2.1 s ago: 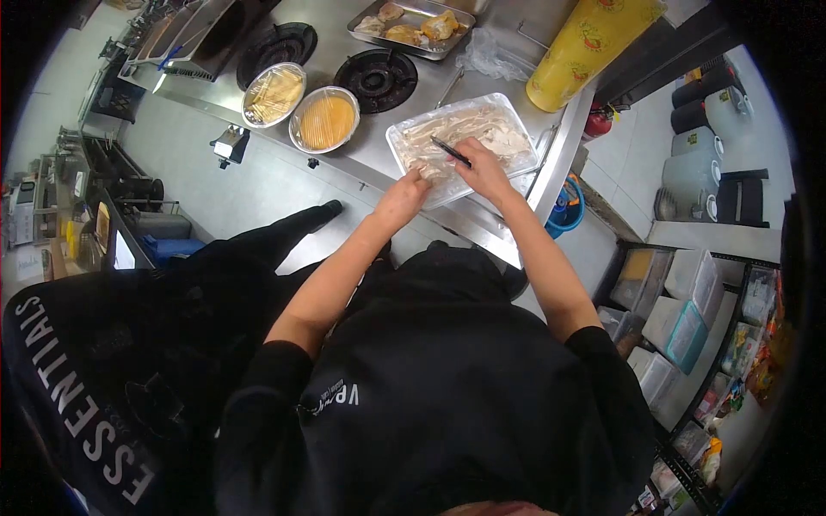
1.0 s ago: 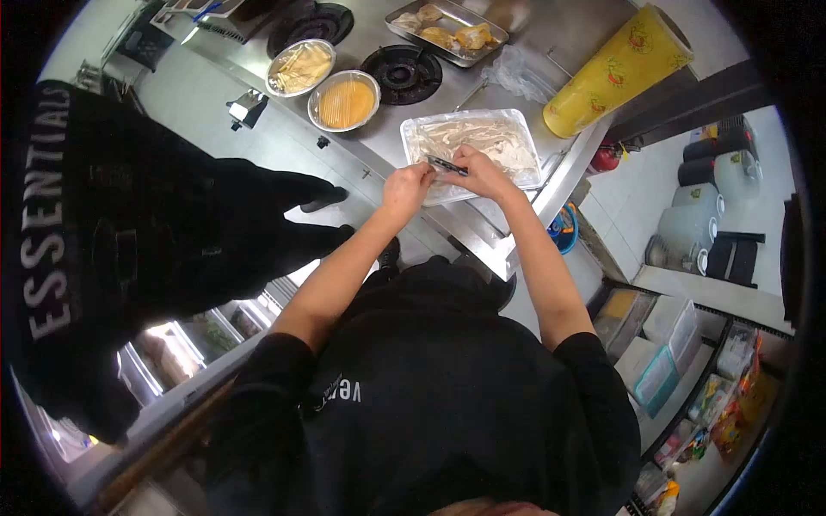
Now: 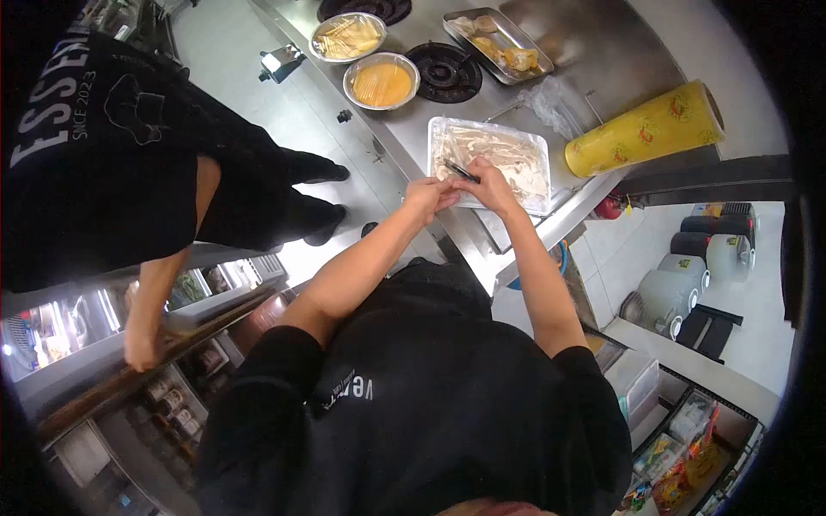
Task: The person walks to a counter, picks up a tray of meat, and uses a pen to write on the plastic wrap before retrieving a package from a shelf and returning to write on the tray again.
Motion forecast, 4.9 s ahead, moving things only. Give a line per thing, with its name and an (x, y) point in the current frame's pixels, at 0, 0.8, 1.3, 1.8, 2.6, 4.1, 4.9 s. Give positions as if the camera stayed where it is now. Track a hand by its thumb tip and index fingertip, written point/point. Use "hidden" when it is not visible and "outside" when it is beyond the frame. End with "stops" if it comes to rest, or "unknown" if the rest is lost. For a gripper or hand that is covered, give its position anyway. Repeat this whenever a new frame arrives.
left hand: (452, 172)/(452, 180) (444, 179)/(436, 178) (445, 181)/(435, 177) (444, 187)/(444, 179) (446, 186)/(435, 181) (456, 166)/(454, 175) (439, 189)/(435, 179)
right hand: (457, 182)/(466, 176) (455, 183)/(459, 177) (454, 177)/(460, 174) (461, 171)/(465, 168) stops

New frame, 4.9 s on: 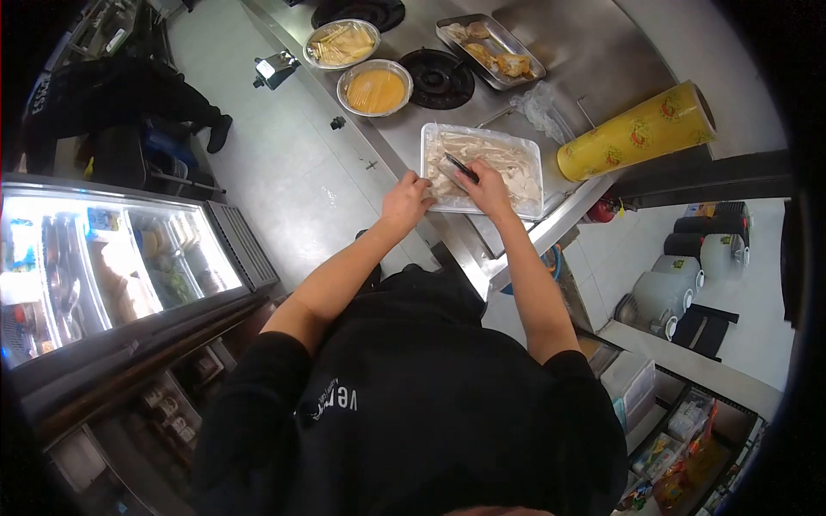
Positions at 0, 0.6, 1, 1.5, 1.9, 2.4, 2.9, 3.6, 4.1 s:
left hand: (431, 195)/(428, 185) (435, 193)/(432, 187) (433, 188)/(432, 183) (438, 184)/(434, 178) (447, 186)/(432, 184) (446, 182)/(443, 189) (456, 170)/(453, 176) (445, 167)/(445, 175) (433, 195)/(429, 185)

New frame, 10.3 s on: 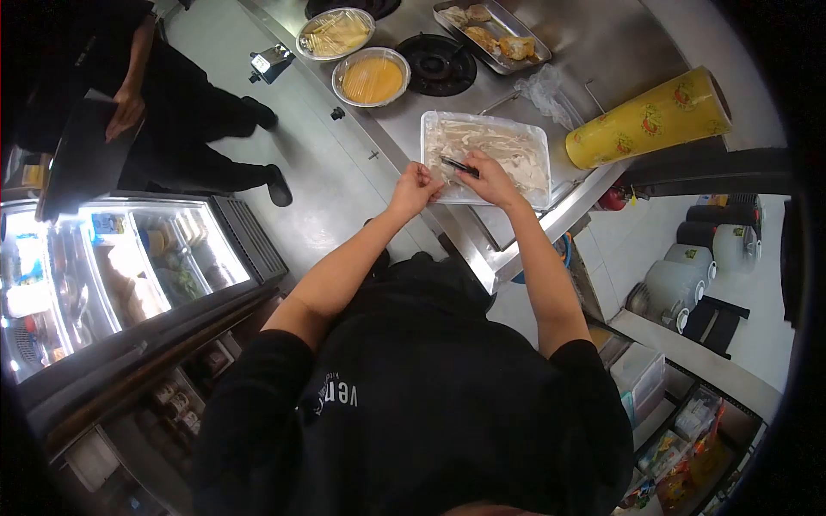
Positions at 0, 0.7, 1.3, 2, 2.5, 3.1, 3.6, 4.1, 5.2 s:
left hand: (441, 179)/(427, 170) (440, 181)/(439, 184) (437, 183)/(437, 189) (440, 181)/(438, 188) (454, 165)/(450, 174) (458, 161)/(454, 168) (431, 185)/(428, 179) (436, 189)/(436, 187) (435, 184)/(438, 176)

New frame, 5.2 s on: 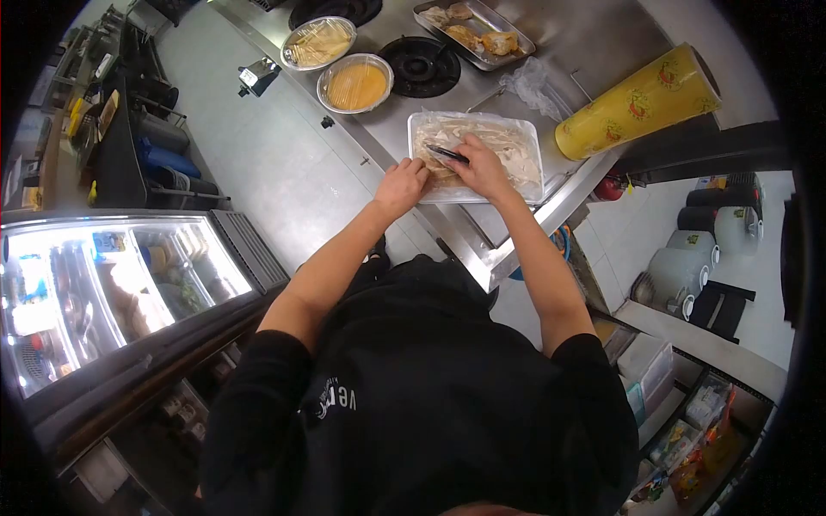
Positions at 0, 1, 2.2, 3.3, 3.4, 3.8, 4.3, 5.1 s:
left hand: (425, 183)/(427, 175) (441, 190)/(442, 186) (444, 181)/(444, 173) (442, 177)/(442, 170) (444, 175)/(442, 169) (434, 172)/(421, 159) (431, 180)/(414, 166) (432, 166)/(433, 167)

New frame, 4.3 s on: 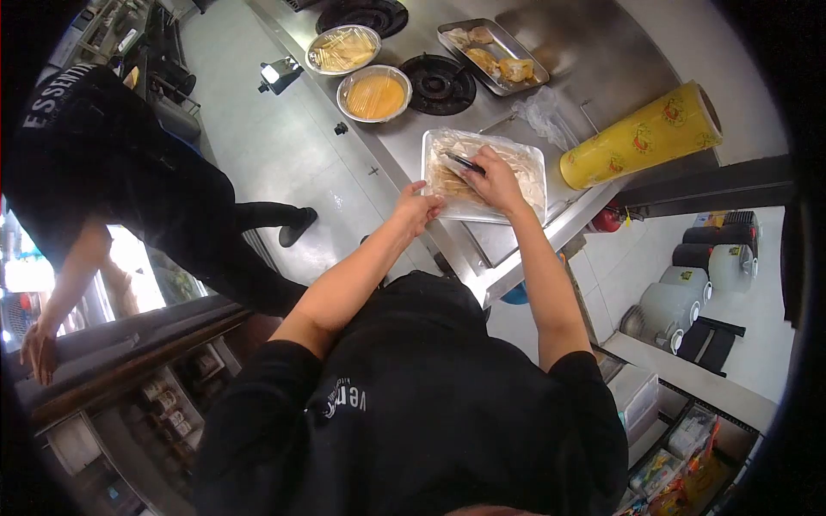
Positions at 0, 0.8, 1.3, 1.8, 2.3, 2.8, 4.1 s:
black pen: (466, 163) (462, 167) (452, 177) (454, 182) (456, 172) (456, 171) (460, 166)
left hand: (440, 194)/(424, 180) (442, 181)/(443, 182) (444, 183)/(443, 179) (447, 182)/(445, 178) (451, 177)/(446, 163) (456, 208)/(460, 200) (461, 203)/(465, 185)
right hand: (466, 170)/(468, 161) (463, 175)/(466, 165) (460, 184)/(464, 172) (460, 189)/(463, 175) (462, 184)/(469, 175) (459, 179)/(467, 174) (462, 173)/(471, 166)

